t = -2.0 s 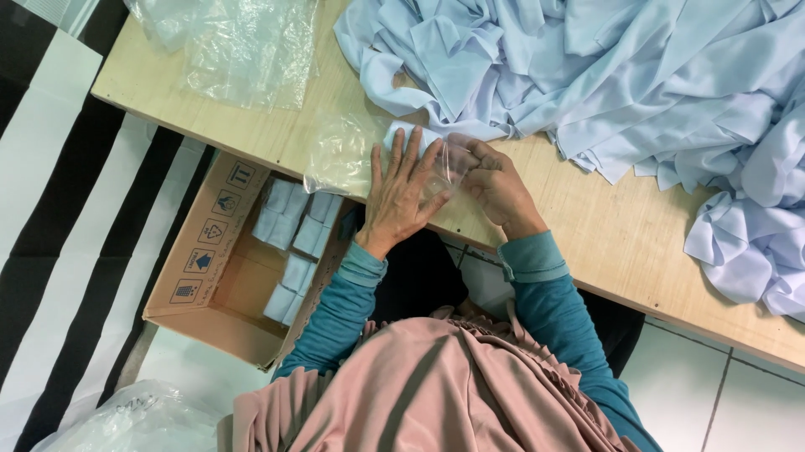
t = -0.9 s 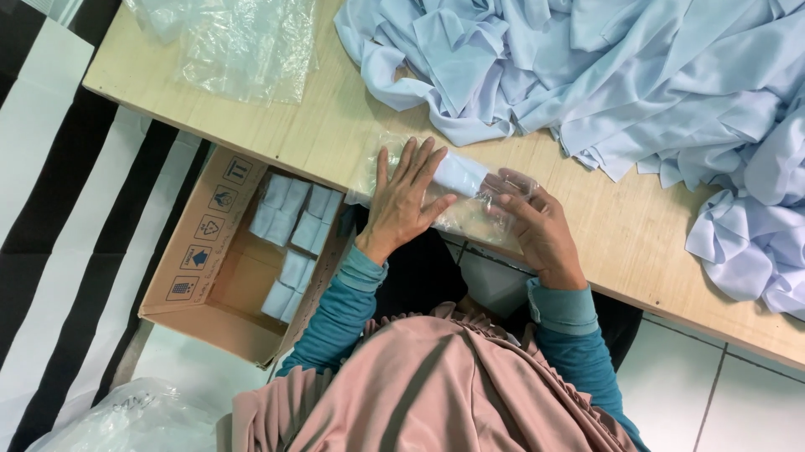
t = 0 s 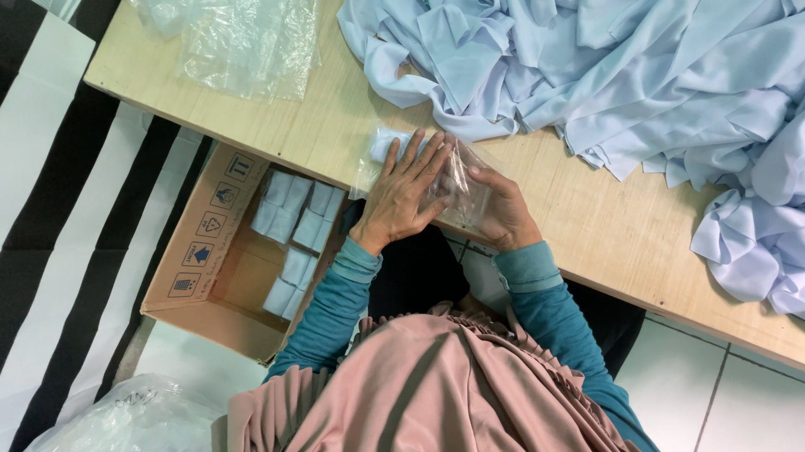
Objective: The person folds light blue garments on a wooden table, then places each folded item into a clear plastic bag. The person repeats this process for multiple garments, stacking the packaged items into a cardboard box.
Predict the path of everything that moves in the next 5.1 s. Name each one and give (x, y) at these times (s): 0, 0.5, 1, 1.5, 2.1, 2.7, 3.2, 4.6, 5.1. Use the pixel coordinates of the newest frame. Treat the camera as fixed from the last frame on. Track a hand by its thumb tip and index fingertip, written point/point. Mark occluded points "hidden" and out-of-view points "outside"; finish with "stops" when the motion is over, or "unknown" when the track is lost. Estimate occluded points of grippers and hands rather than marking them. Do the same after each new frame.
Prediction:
clear plastic bag: (425, 177) (431, 181) (439, 177) (399, 149) stops
rolled light blue garment: (401, 148) (391, 141) (390, 132) (356, 105) stops
light blue garment: (625, 78) (625, 78) (625, 78) (625, 78) (651, 54) (584, 144) (594, 225) (582, 209) (584, 216)
left hand: (456, 199)/(453, 146) (448, 192)/(437, 138) (441, 192)/(439, 143) (425, 141)/(412, 101) (569, 122)/(566, 110) (501, 193)/(500, 181) (523, 196)/(513, 171) (499, 143)/(514, 130) (499, 251)/(517, 226)
right hand: (468, 169)/(449, 144) (500, 193)/(491, 151) (509, 214)/(523, 154) (619, 145)/(628, 122) (638, 137)/(638, 105) (638, 182)/(640, 180) (650, 275)/(656, 263) (749, 211)/(767, 206) (654, 274)/(668, 259)

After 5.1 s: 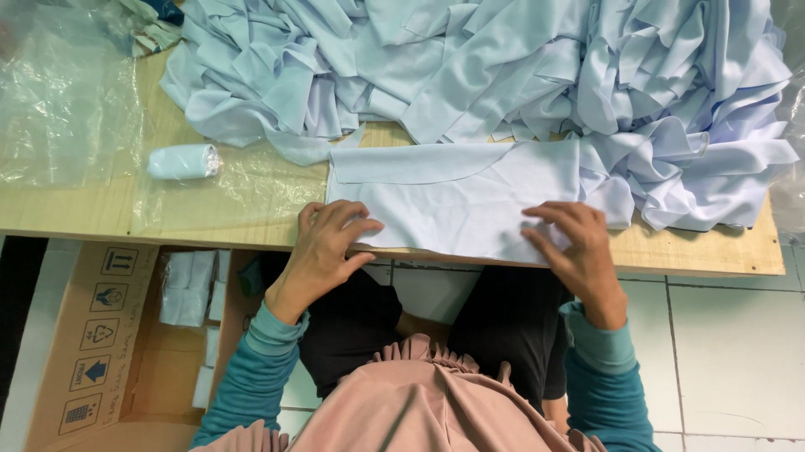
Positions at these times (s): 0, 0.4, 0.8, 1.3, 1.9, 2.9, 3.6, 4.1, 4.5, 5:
light blue garment: (455, 200) (455, 208) (458, 208) (459, 210) (455, 217) (450, 211) (455, 206) (456, 203) stops
left hand: (374, 260)/(379, 229) (363, 250)/(359, 243) (368, 184)/(365, 170) (361, 172)/(357, 167) (360, 199)/(353, 187) (344, 254)/(338, 223) (348, 235)/(347, 234) (335, 193)/(338, 181) (339, 181)/(338, 168) (336, 175)/(335, 159)
right hand: (522, 232)/(527, 213) (529, 256)/(523, 245) (554, 166)/(552, 143) (571, 162)/(564, 154) (558, 223)/(551, 214) (529, 281)/(537, 248) (585, 246)/(580, 245) (585, 212)/(587, 215) (581, 205)/(585, 210) (577, 208)/(582, 220)

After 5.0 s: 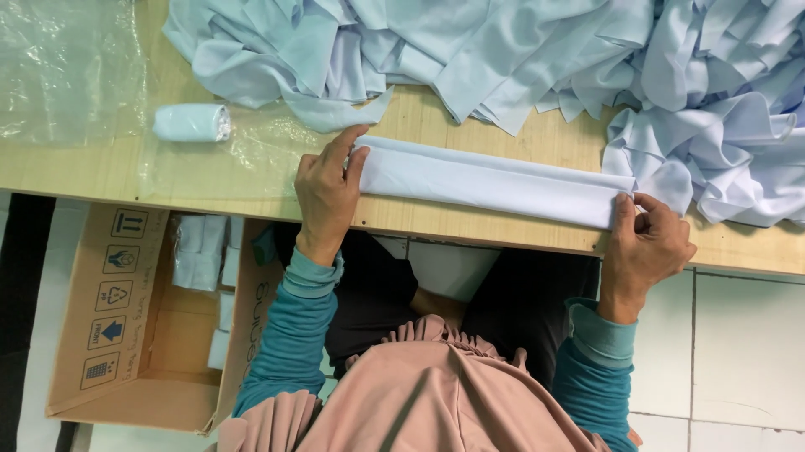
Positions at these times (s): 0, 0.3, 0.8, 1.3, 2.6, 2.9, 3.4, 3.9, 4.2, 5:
left hand: (364, 148)/(363, 129) (363, 144)/(366, 126) (367, 148)/(369, 129) (371, 145)/(372, 130) (572, 211)/(589, 196) (588, 211)/(589, 196) (592, 216)/(594, 194) (581, 220)/(596, 191) (564, 209)/(601, 170) (561, 187)/(580, 171)
right hand: (625, 196)/(628, 209) (625, 196)/(631, 203) (558, 197)/(576, 179) (436, 230)/(457, 180) (561, 223)/(595, 194) (617, 214)/(632, 192) (607, 202)/(623, 211) (609, 206)/(650, 175) (586, 203)/(627, 168) (580, 220)/(623, 173)

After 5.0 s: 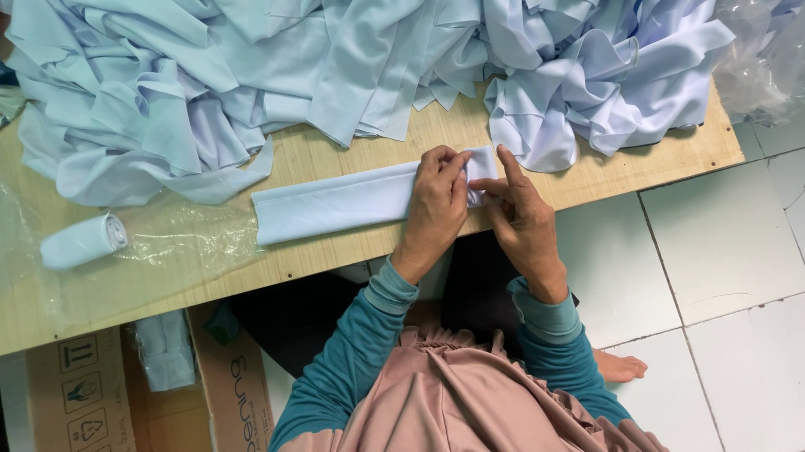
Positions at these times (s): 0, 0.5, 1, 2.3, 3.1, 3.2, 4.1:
light blue garment: (379, 196) (378, 196) (370, 197) (364, 201) (361, 203) (361, 202) (375, 196)
left hand: (461, 173)/(472, 152) (466, 179)/(467, 152) (455, 162)/(460, 149) (430, 179)/(429, 151) (439, 204)/(433, 164) (438, 205)/(432, 163) (415, 203)/(396, 156)
right hand: (488, 198)/(501, 145) (480, 195)/(511, 164) (464, 202)/(473, 177) (448, 209)/(440, 180) (453, 180)/(452, 151) (446, 189)/(462, 169) (456, 190)/(464, 152)

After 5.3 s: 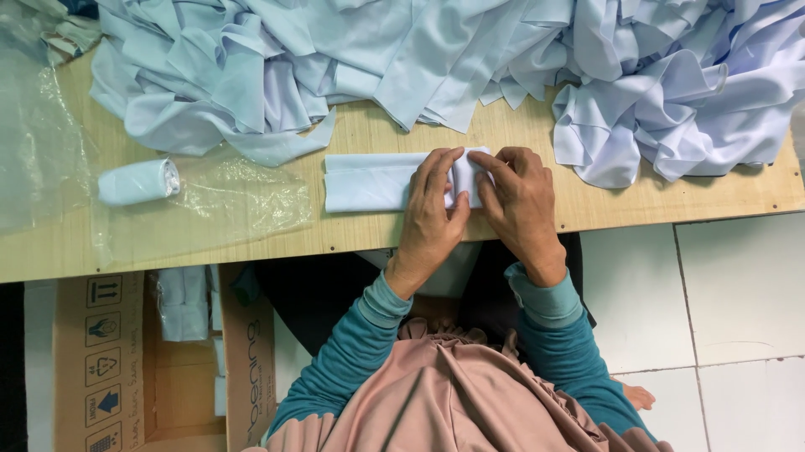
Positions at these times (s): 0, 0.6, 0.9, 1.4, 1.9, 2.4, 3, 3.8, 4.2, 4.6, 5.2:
light blue garment: (410, 181) (411, 180) (411, 181) (408, 180) (425, 182) (415, 184) (416, 184) (437, 204) (433, 193) stops
left hand: (465, 194)/(462, 148) (464, 195)/(459, 148) (460, 192)/(457, 146) (455, 190)/(454, 147) (466, 202)/(470, 141) (451, 170)/(446, 124) (401, 157)/(403, 132) (375, 203)/(379, 190) (410, 162)/(409, 152) (410, 164)/(419, 155) (411, 164)/(417, 158)
right hand: (483, 174)/(474, 153) (470, 154)/(475, 148) (464, 146)/(474, 147) (466, 184)/(492, 180) (483, 175)/(500, 161) (473, 194)/(472, 164) (470, 196)/(458, 168) (459, 168)/(440, 161) (440, 152)/(432, 143) (437, 245)/(437, 224) (429, 256)/(429, 238)

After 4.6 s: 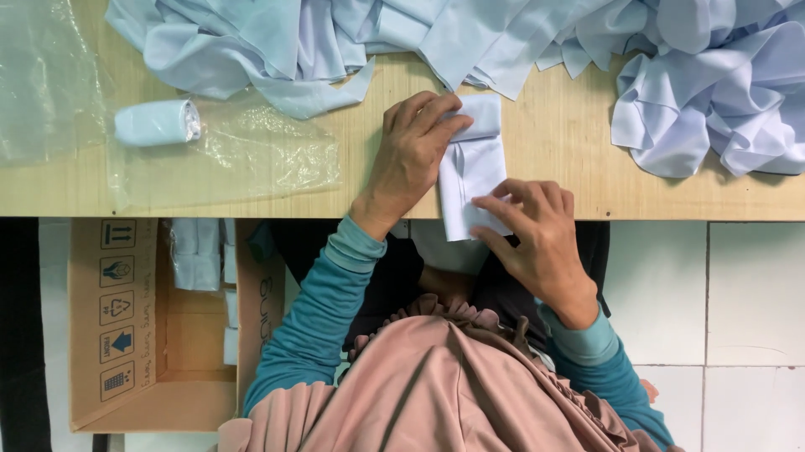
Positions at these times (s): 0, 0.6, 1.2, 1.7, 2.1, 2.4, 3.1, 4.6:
light blue garment: (473, 166) (473, 165) (473, 165) (473, 164) (474, 165) (472, 164) (470, 164) (464, 143)
left hand: (453, 130)/(465, 121) (455, 130)/(463, 125) (450, 133)/(462, 126) (449, 130)/(463, 126) (448, 132)/(462, 125) (448, 132)/(462, 126) (480, 185)/(465, 125) (455, 162)/(463, 129)
right hand: (473, 222)/(478, 200) (463, 233)/(467, 214) (470, 234)/(472, 218) (468, 233)/(476, 223) (478, 231)/(478, 230) (481, 231)/(481, 229) (449, 228)/(448, 226) (478, 147)/(483, 149)

